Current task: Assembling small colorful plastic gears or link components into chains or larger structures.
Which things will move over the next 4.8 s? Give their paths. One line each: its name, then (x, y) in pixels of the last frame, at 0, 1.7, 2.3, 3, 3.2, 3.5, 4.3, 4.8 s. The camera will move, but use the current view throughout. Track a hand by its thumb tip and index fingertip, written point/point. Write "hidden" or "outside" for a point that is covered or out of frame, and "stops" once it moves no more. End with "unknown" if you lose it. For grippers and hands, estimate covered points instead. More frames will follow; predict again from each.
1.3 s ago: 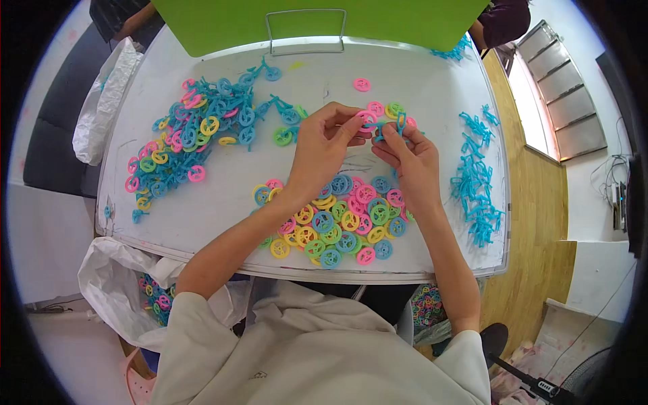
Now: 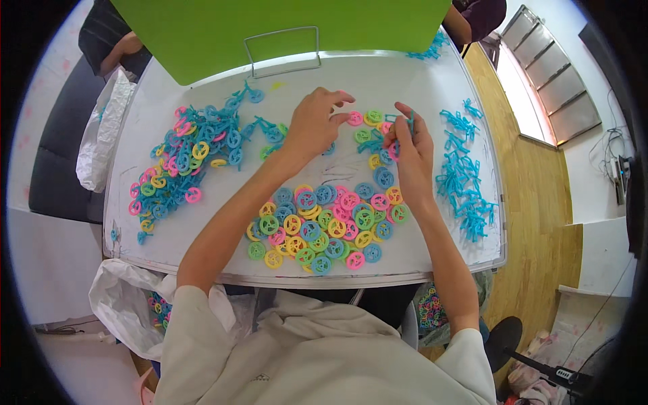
pink plastic wheel: (395, 151) hidden (360, 171) (348, 170) (346, 168) (249, 128) (237, 145) (237, 145)
pink plastic wheel: (355, 118) (341, 137) (338, 136) (346, 135) (340, 132) (247, 91) (243, 117) (243, 117)
blue plastic bike frame: (405, 124) (373, 136) (361, 143) (354, 153) (351, 147) (256, 103) hidden hidden
blue plastic wheel: (328, 148) (328, 148) (328, 148) (328, 148) (328, 148) (328, 148) (346, 142) (351, 143)
left hand: (349, 112)/(347, 103) (343, 133)/(344, 136) (340, 135)/(341, 133) (340, 138)/(342, 127) (332, 131)/(335, 124) (240, 89)/(247, 84) (347, 147)/(344, 138) (352, 141)/(351, 140)
right hand: (401, 117)/(392, 111) (363, 143)/(361, 133) (358, 146)/(358, 136) (359, 143)/(359, 138) (363, 145)/(363, 131) (454, 131)/(465, 120) (421, 130)/(426, 130) (419, 122)/(415, 120)

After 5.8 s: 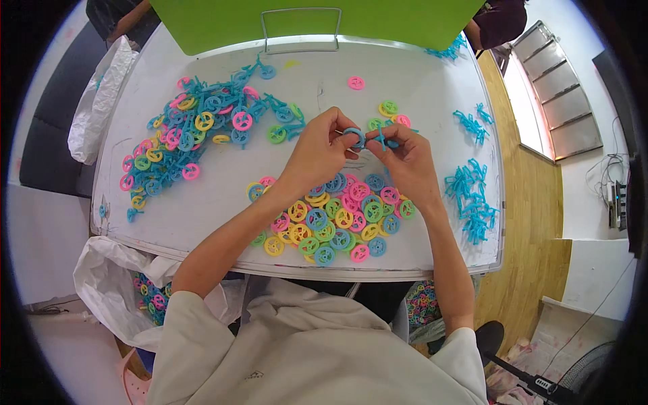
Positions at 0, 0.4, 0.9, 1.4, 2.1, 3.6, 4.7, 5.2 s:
blue plastic wheel: (353, 139) (363, 131) (363, 132) (363, 129) (408, 132) (403, 151) (375, 127) hidden
blue plastic bike frame: (383, 141) (380, 133) (374, 150) (373, 146) (412, 109) (385, 134) (367, 107) hidden
blue plastic wheel: (375, 182) (375, 182) (375, 182) (375, 182) (373, 183) (363, 131) (344, 109) hidden
left hand: (354, 137)/(354, 135) (355, 127)/(360, 121) (355, 129)/(363, 120) (357, 126)/(359, 119) (374, 173)/(374, 162) (357, 126)/(363, 121) (334, 100)/(342, 100) (283, 83)/(293, 69)
right hand: (371, 146)/(369, 137) (375, 140)/(375, 127) (372, 135)/(371, 131) (376, 133)/(375, 128) (416, 118)/(407, 109) (377, 143)/(381, 125) (429, 129)/(423, 116) (419, 136)/(423, 124)

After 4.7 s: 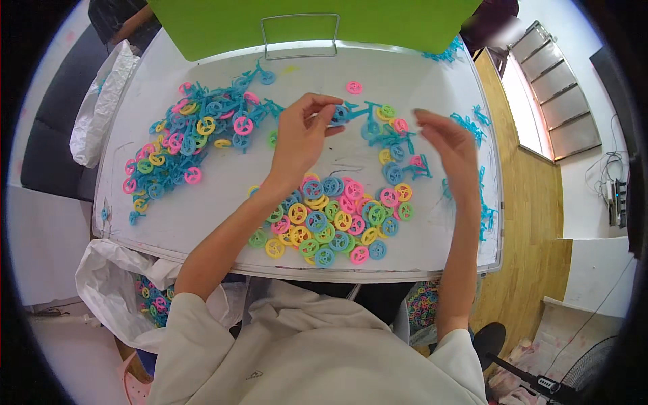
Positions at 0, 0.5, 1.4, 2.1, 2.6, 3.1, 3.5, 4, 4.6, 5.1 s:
green plastic wheel: (373, 129) (373, 129) (354, 129) (354, 134) (353, 132) (364, 129) stops
blue plastic bike frame: (391, 139) (391, 139) (379, 140) (381, 146) (377, 143) (386, 136) (388, 138) (389, 135) (398, 134) (395, 140)
left hand: (330, 105)/(338, 104) (280, 89)/(290, 75) (357, 125)/(355, 127) (355, 133)/(359, 132) (351, 130)/(350, 129) (353, 130)/(364, 123) (357, 133)/(368, 118) (360, 131)/(367, 117) (362, 132)/(370, 117) (360, 139)/(370, 123)
right hand: (425, 131)/(418, 119) (415, 138)/(418, 126) (383, 149)/(389, 135) (375, 151)/(371, 140) (372, 149)/(370, 140) (374, 140)/(374, 134) (380, 138)/(378, 133) (382, 133)/(383, 129) (386, 131)/(388, 130) (389, 144)/(392, 139)

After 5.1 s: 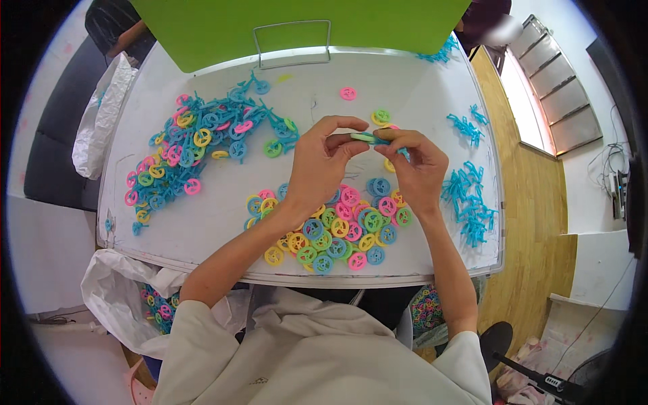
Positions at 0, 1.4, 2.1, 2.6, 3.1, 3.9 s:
blue plastic bike frame: (389, 145) (397, 136) (385, 144) (378, 148) stops
green plastic wheel: (382, 116) (359, 129) (354, 142) (350, 141) (357, 137) (356, 136)
left hand: (355, 145)/(364, 129) (354, 125)/(359, 119) (354, 142)/(357, 143) (349, 142)/(351, 140) (352, 138)/(357, 127) (351, 139)/(354, 130)
right hand: (384, 149)/(386, 144) (382, 134)/(383, 132) (368, 147)/(372, 144) (361, 150)/(364, 147) (372, 143)/(373, 132) (371, 142)/(371, 136)

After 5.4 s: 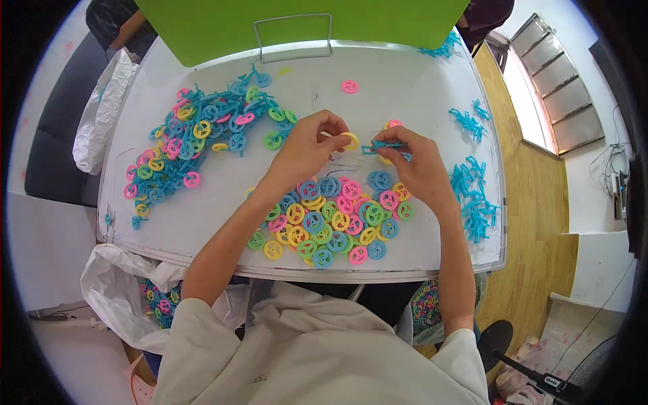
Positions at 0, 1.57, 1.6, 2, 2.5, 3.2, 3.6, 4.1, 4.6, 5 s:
yellow plastic wheel: (349, 142) (344, 142) (344, 144) (359, 137) (361, 134) (372, 128) (423, 141) (405, 154) (387, 166) (378, 171)
blue plastic bike frame: (383, 148) (375, 150) (375, 151) (379, 134) (384, 138) (393, 119) (429, 113) (393, 133) (387, 138) (384, 139)
yellow plastic wheel: (387, 158) (387, 158) (387, 158) (387, 158) (387, 158) (387, 158) (388, 155) (356, 131) (357, 139) (360, 134)
left hand: (348, 143)/(346, 135) (349, 139)/(350, 137) (349, 140)/(349, 139) (352, 136)/(358, 131) (353, 133)/(358, 126) (362, 131)/(363, 122) (385, 147)/(385, 135) (358, 128)/(361, 125) (359, 138)/(366, 129) (356, 135)/(365, 121)
right hand: (385, 151)/(382, 139) (375, 156)/(362, 144) (374, 156)/(362, 145) (374, 141)/(370, 125) (371, 145)/(373, 130) (393, 124)/(392, 109) (438, 113)/(425, 96) (382, 135)/(381, 129) (370, 141)/(369, 139) (373, 140)/(372, 133)

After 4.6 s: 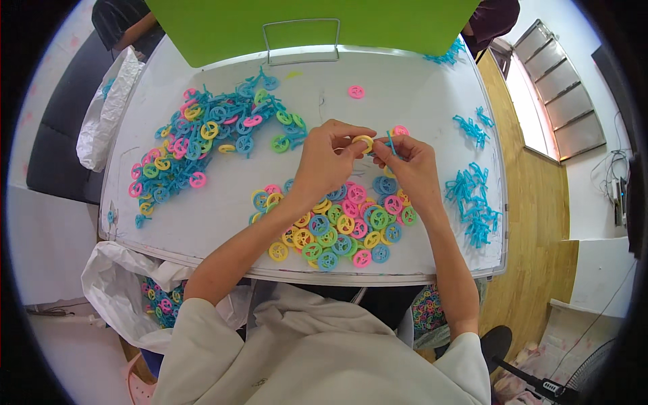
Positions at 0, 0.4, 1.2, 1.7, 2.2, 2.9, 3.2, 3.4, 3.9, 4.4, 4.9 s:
yellow plastic wheel: (391, 171) (383, 175) (372, 172) (341, 136) (309, 103) stops
blue plastic bike frame: (391, 144) (389, 144) (376, 153) (294, 102) (312, 92) stops
yellow plastic wheel: (362, 144) (365, 139) (364, 134) (289, 85) (294, 89) stops
yellow plastic wheel: (394, 135) (394, 135) (394, 135) (394, 135) (394, 135) (371, 139) (364, 139) (362, 142) (364, 138) stops
blue plastic bike frame: (419, 177) (419, 177) (419, 177) (419, 177) (426, 174) (409, 146) (392, 148) (387, 150) (386, 143) (388, 144) (393, 142)
left hand: (364, 143)/(372, 134) (362, 140)/(371, 126) (356, 134)/(361, 122) (286, 89)/(295, 79) (376, 137)/(383, 127) (370, 136)/(374, 130) (363, 134)/(366, 134) (361, 136)/(363, 142) (360, 136)/(360, 135) (361, 130)/(365, 125) (361, 129)/(365, 126)
right hand: (375, 146)/(374, 144) (378, 145)/(377, 138) (378, 143)/(378, 138) (432, 142)/(430, 128) (427, 177)/(433, 155) (402, 154)/(400, 145) (383, 158)/(384, 148) (379, 160)/(379, 149) (378, 152)/(377, 135) (377, 145)/(377, 138) (380, 142)/(384, 132)

